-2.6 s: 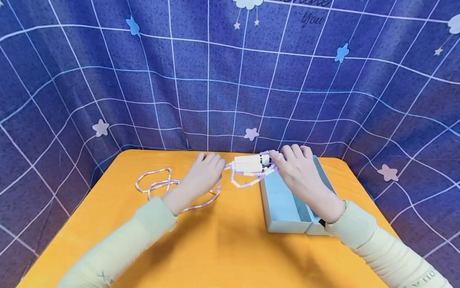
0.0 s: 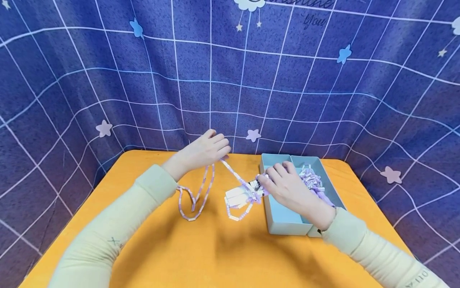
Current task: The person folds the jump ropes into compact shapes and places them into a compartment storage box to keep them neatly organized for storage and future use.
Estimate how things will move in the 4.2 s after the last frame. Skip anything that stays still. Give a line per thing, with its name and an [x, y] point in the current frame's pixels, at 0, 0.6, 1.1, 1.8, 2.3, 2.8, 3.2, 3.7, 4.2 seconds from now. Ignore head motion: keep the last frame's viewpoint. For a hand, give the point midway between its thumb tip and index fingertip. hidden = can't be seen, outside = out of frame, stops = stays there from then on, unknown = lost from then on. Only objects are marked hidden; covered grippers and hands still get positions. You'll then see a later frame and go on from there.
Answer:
purple and white beaded jump rope: [252, 191] [258, 196] [259, 195] [252, 176] [253, 147] [257, 131] [263, 129] [262, 140] [260, 154]
left hand: [221, 152] [203, 149] [203, 161] [209, 166] [216, 174] [229, 186] [236, 193] [243, 187] [245, 160]
right hand: [257, 179] [263, 182] [266, 179] [261, 167] [260, 145] [265, 132] [274, 129] [272, 137] [264, 147]

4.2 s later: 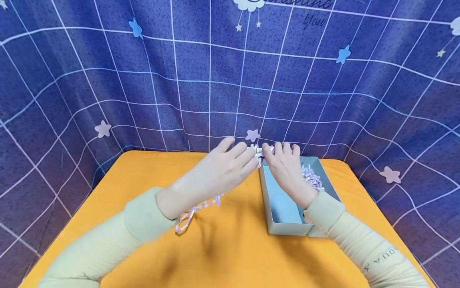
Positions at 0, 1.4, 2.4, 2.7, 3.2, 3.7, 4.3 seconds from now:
purple and white beaded jump rope: [259, 154] [256, 186] [271, 163] [267, 159] [266, 143] [267, 143] [273, 142]
left hand: [245, 160] [222, 141] [206, 163] [212, 172] [222, 189] [222, 201] [226, 209]
right hand: [264, 148] [258, 175] [278, 154] [272, 151] [274, 140] [278, 137] [284, 135]

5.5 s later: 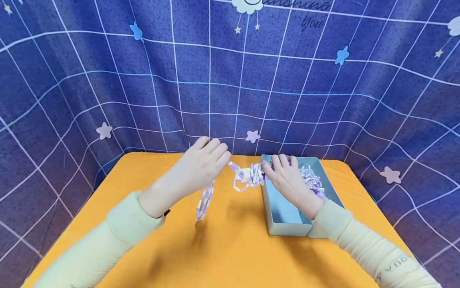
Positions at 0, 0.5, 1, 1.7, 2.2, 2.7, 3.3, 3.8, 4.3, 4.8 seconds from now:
purple and white beaded jump rope: [255, 174] [247, 192] [246, 195] [255, 180] [259, 176] [264, 161] [265, 144] [263, 142] [265, 150] [254, 170]
left hand: [217, 156] [220, 141] [221, 141] [218, 146] [211, 147] [219, 162] [232, 184] [242, 199] [248, 198] [247, 189]
right hand: [264, 165] [253, 178] [249, 183] [257, 170] [261, 165] [267, 156] [270, 143] [273, 141] [276, 145] [263, 164]

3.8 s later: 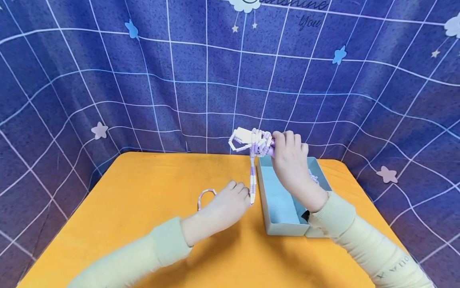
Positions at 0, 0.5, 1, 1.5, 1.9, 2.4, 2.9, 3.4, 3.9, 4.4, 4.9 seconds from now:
purple and white beaded jump rope: [260, 142] [262, 150] [251, 170] [243, 194] [243, 205] [248, 202] [252, 194] [256, 183] [262, 162] [265, 147] [266, 147]
left hand: [240, 199] [245, 199] [245, 190] [235, 170] [234, 165] [224, 149] [213, 142] [208, 149] [216, 162] [230, 181] [240, 198]
right hand: [271, 141] [274, 145] [260, 164] [251, 182] [248, 187] [250, 184] [254, 178] [260, 168] [270, 154] [273, 145] [276, 145]

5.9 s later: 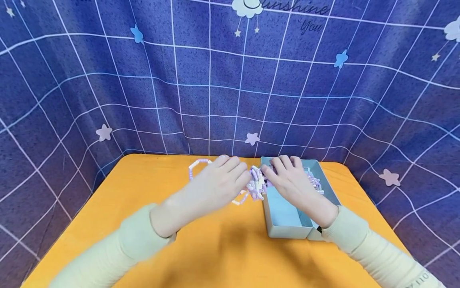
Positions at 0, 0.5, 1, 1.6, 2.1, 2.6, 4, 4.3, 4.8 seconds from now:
purple and white beaded jump rope: [257, 182] [253, 197] [257, 193] [258, 198] [258, 183] [261, 164] stops
left hand: [239, 177] [231, 160] [217, 151] [216, 152] [226, 166] [234, 188] [239, 180] [240, 169] [242, 166]
right hand: [263, 170] [258, 179] [261, 179] [261, 181] [258, 172] [264, 164] [271, 163] stops

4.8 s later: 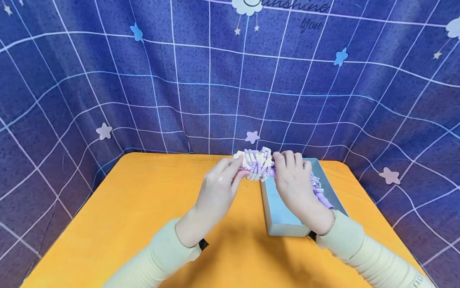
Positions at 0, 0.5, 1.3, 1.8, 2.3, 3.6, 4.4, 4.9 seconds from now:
purple and white beaded jump rope: [258, 163] [258, 164] [257, 163] [257, 163] [258, 163] [265, 173] [277, 168] [279, 169]
left hand: [242, 165] [247, 167] [239, 166] [242, 165] [238, 161] [245, 175] [229, 175] [209, 180]
right hand: [272, 158] [270, 161] [268, 163] [269, 162] [269, 164] [268, 176] [281, 179] [281, 181]

